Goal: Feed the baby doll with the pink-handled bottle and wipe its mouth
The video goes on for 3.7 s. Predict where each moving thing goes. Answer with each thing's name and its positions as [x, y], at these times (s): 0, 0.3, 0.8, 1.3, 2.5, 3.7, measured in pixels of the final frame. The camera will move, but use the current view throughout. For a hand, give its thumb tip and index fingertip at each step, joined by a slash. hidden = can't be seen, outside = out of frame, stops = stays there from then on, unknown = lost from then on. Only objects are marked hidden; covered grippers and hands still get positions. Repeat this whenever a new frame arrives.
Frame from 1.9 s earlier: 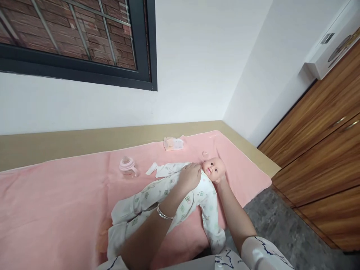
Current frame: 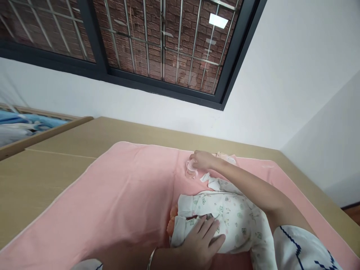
pink-handled baby bottle: [191, 168] [192, 169] [245, 171] [245, 178] [252, 178] [262, 177]
right hand: [195, 165]/[190, 160] [195, 170]/[191, 165] [249, 171]/[244, 166] [249, 177]/[246, 173] [257, 176]/[254, 173] [265, 180]/[260, 173]

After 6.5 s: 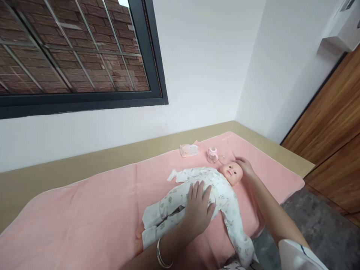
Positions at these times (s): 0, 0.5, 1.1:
right hand: [233, 159]/[232, 158] [223, 158]/[220, 153] [236, 164]/[231, 166]

